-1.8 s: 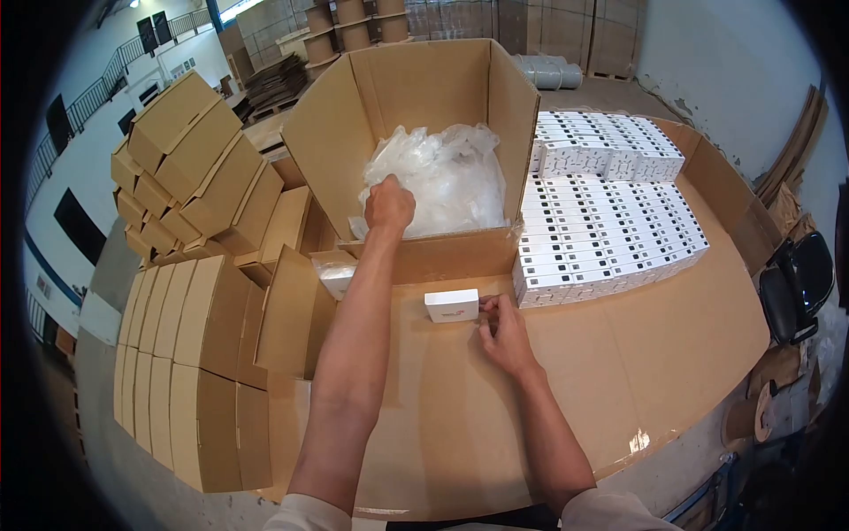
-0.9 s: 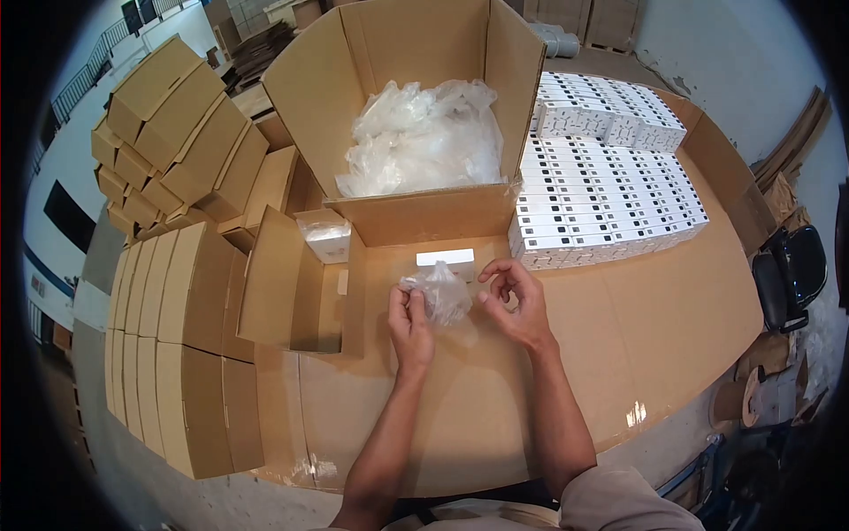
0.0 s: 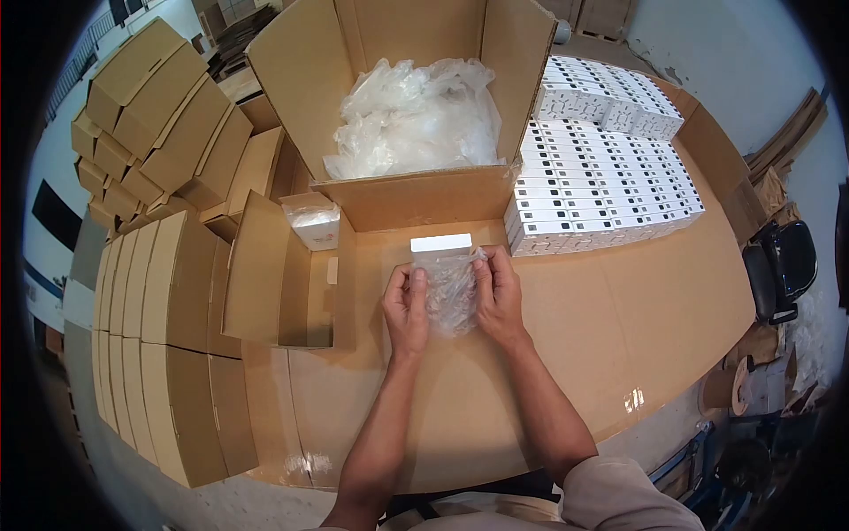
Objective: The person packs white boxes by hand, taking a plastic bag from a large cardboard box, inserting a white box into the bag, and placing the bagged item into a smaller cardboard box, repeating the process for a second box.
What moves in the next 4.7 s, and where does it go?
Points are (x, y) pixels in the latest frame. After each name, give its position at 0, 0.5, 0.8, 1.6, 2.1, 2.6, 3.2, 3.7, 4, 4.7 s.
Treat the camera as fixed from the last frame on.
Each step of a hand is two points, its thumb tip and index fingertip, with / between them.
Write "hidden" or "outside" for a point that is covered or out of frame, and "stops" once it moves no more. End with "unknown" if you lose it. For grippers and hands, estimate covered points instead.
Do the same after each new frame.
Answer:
clear plastic bag: (448, 292) (440, 289) (447, 298) (443, 292) (448, 298) (440, 271) (447, 295) stops
left hand: (416, 267)/(427, 278) (397, 268)/(411, 282) (407, 269)/(415, 278) (397, 267)/(407, 274) (430, 287)/(429, 275) (419, 275)/(425, 279) (410, 268)/(422, 277) (442, 280)/(433, 269) (454, 292)/(443, 274) (448, 290)/(440, 276)
right hand: (478, 258)/(474, 261) (466, 265)/(467, 268) (468, 262)/(469, 269) (468, 262)/(470, 264) (477, 259)/(476, 258) (462, 274)/(467, 277) (465, 266)/(468, 280) (484, 256)/(478, 270) (467, 272)/(471, 259) (471, 274)/(475, 270)

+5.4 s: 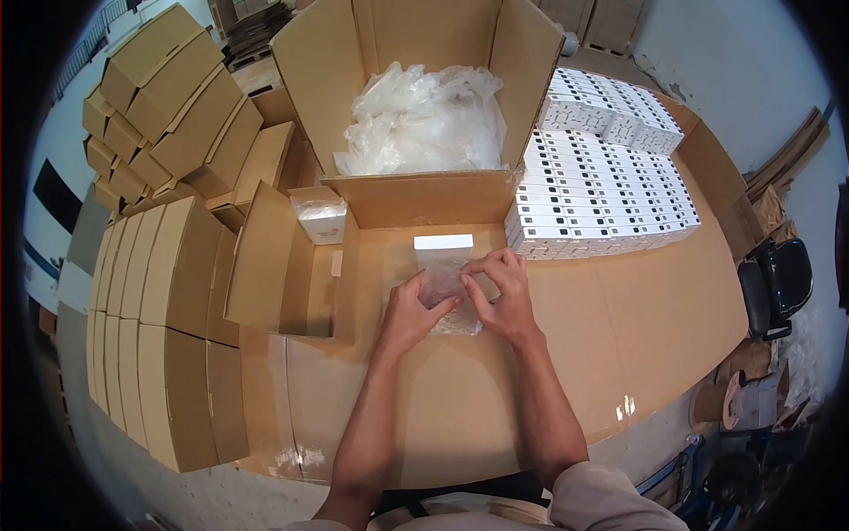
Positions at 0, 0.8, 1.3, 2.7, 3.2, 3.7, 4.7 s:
small white box with red logo: (444, 250) (444, 250) (443, 249) (458, 256) (458, 261) (458, 263) (450, 259)
left hand: (458, 300)/(446, 282) (456, 305)/(445, 289) (449, 299)/(438, 284) (453, 307)/(442, 284) (452, 304)/(442, 276) (453, 302)/(443, 274) (428, 268)/(434, 266)
right hand: (466, 281)/(466, 275) (489, 259)/(484, 245) (473, 264)/(464, 239) (494, 252)/(502, 249) (492, 254)/(500, 252) (492, 254)/(500, 252) (464, 273)/(471, 236)

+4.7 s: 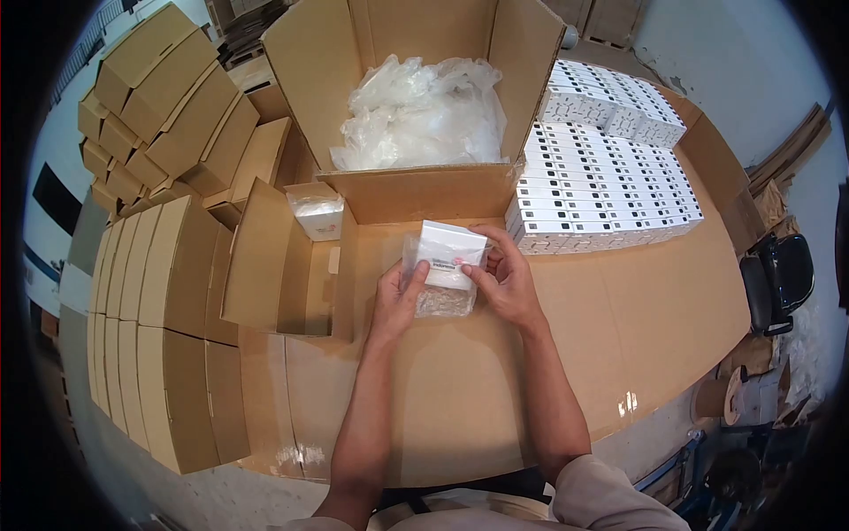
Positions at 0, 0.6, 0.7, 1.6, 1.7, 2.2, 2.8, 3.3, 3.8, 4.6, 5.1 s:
small white box with red logo: (450, 255) (445, 271) (445, 278) (447, 280) (446, 278) (443, 277) (450, 280) stops
left hand: (427, 264)/(433, 262) (423, 262)/(430, 260) (425, 262)/(431, 259) (414, 259)/(428, 255) (414, 258)/(428, 255) (412, 257)/(425, 256) (432, 270)/(425, 269) (427, 265)/(416, 271) (428, 262)/(414, 267) stops
right hand: (464, 269)/(471, 231) (464, 268)/(465, 249) (466, 268)/(467, 257) (462, 269)/(463, 260) (463, 267)/(462, 259) (460, 273)/(458, 257) (472, 270)/(473, 269) (470, 271)/(480, 279) (472, 267)/(478, 262) (460, 282)/(459, 262) (460, 281)/(461, 265)

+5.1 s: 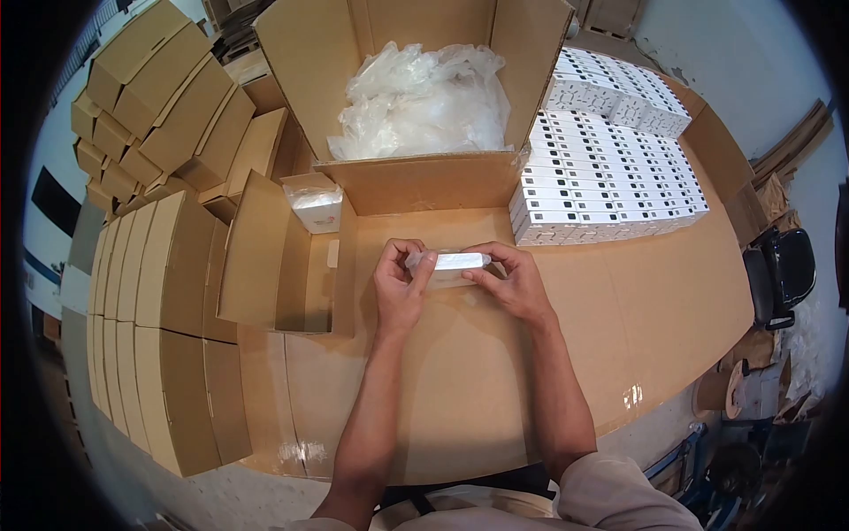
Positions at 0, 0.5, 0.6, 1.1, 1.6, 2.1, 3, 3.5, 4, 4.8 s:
small white box with red logo: (458, 268) (454, 263) (455, 264) (450, 266) (449, 263) (449, 263) (451, 261) (371, 196) (304, 194) (299, 206)
clear plastic bag: (452, 265) (450, 262) (453, 263) (449, 264) (448, 262) (448, 262) (446, 260) (366, 194) (300, 193) (295, 205)
left hand: (432, 255)/(417, 254) (434, 271)/(426, 263) (442, 272)/(438, 262) (437, 271)/(423, 248) (436, 269)/(422, 249) (435, 267)/(421, 248) (439, 283)/(407, 247) (429, 378)/(416, 349) (423, 365)/(416, 346) (425, 360)/(418, 343)
right hand: (464, 273)/(465, 257) (466, 271)/(468, 256) (466, 271)/(467, 257) (467, 273)/(466, 256) (465, 270)/(464, 242) (464, 269)/(463, 248) (472, 266)/(474, 247) (407, 213)/(413, 184) (335, 199)/(331, 173) (329, 200)/(312, 186)

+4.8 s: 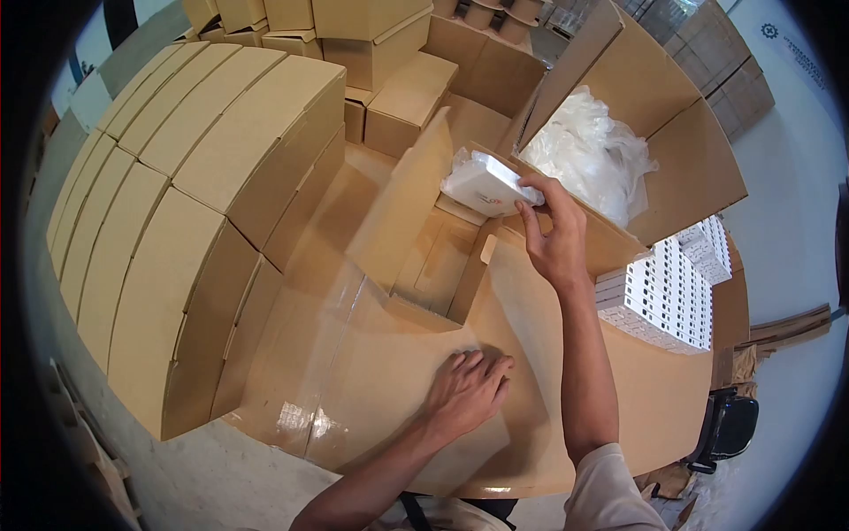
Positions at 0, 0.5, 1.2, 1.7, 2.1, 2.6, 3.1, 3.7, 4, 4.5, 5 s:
small white box with red logo: (490, 186) (493, 180) (473, 197) stops
small white box with red logo: hidden hidden hidden hidden hidden hidden (688, 213) (675, 224) (689, 245) (665, 297) (587, 295)
left hand: (503, 381)/(505, 364) (503, 378)/(505, 363) (503, 379)/(507, 363) (507, 376)/(508, 363) (528, 321)/(526, 308) (545, 293)/(543, 277) (539, 292)/(538, 278) (541, 295)/(536, 280) (538, 293)/(537, 280) (540, 294)/(535, 275) (557, 274)/(556, 264)
right hand: (525, 202)/(525, 181) (527, 198)/(526, 179) (500, 209)/(501, 197) (493, 208)/(496, 203) (592, 273)/(594, 262) (674, 257)/(688, 240) (676, 235)/(690, 213) (678, 233)/(689, 222) (688, 253)/(699, 243) (660, 310)/(671, 300) (586, 308)/(601, 295)

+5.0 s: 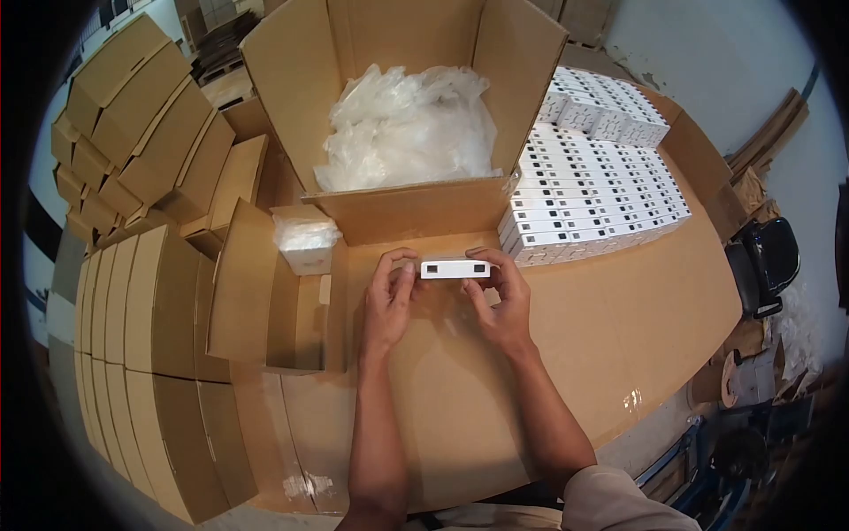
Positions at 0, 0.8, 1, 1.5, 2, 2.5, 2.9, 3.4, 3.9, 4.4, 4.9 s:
small white box with red logo: (455, 269) (435, 259) (436, 264) stops
clear plastic bag: hidden hidden hidden hidden hidden hidden hidden (398, 93) (376, 69) (367, 65) (475, 308)
left hand: (414, 268)/(413, 257) (415, 279)/(404, 255) (414, 281)/(404, 258) (415, 283)/(406, 266) (402, 285)/(392, 256) (415, 208)/(412, 196) (376, 127)/(372, 112) (401, 122)/(390, 109) (382, 84)/(363, 87) (386, 87)/(381, 104) (472, 326)/(468, 326)
right hand: (467, 280)/(475, 259) (466, 279)/(472, 269) (467, 279)/(473, 272) (472, 281)/(474, 274) (485, 279)/(482, 267) (486, 277)/(482, 266) (482, 277)/(479, 268) (482, 277)/(478, 268) (479, 278)/(477, 266) (482, 280)/(481, 267) (497, 288)/(494, 283)

